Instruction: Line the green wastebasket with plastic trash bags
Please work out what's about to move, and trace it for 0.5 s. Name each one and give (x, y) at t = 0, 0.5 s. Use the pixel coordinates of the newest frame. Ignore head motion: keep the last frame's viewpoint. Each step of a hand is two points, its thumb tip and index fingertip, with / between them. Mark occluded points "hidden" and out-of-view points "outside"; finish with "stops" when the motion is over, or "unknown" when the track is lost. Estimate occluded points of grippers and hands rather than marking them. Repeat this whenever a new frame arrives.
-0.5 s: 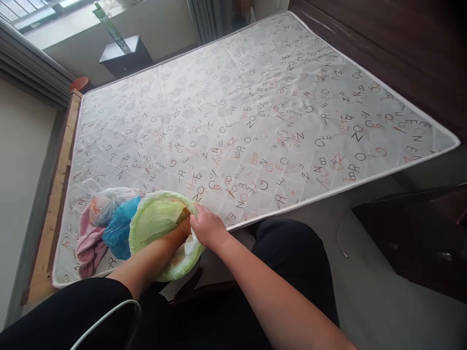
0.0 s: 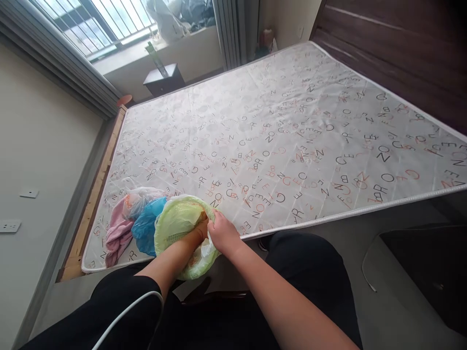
green plastic wastebasket: (186, 237) (206, 225)
white plastic bag with orange print: (189, 235) (206, 232)
right hand: (209, 221)/(209, 209) (230, 207)/(227, 207)

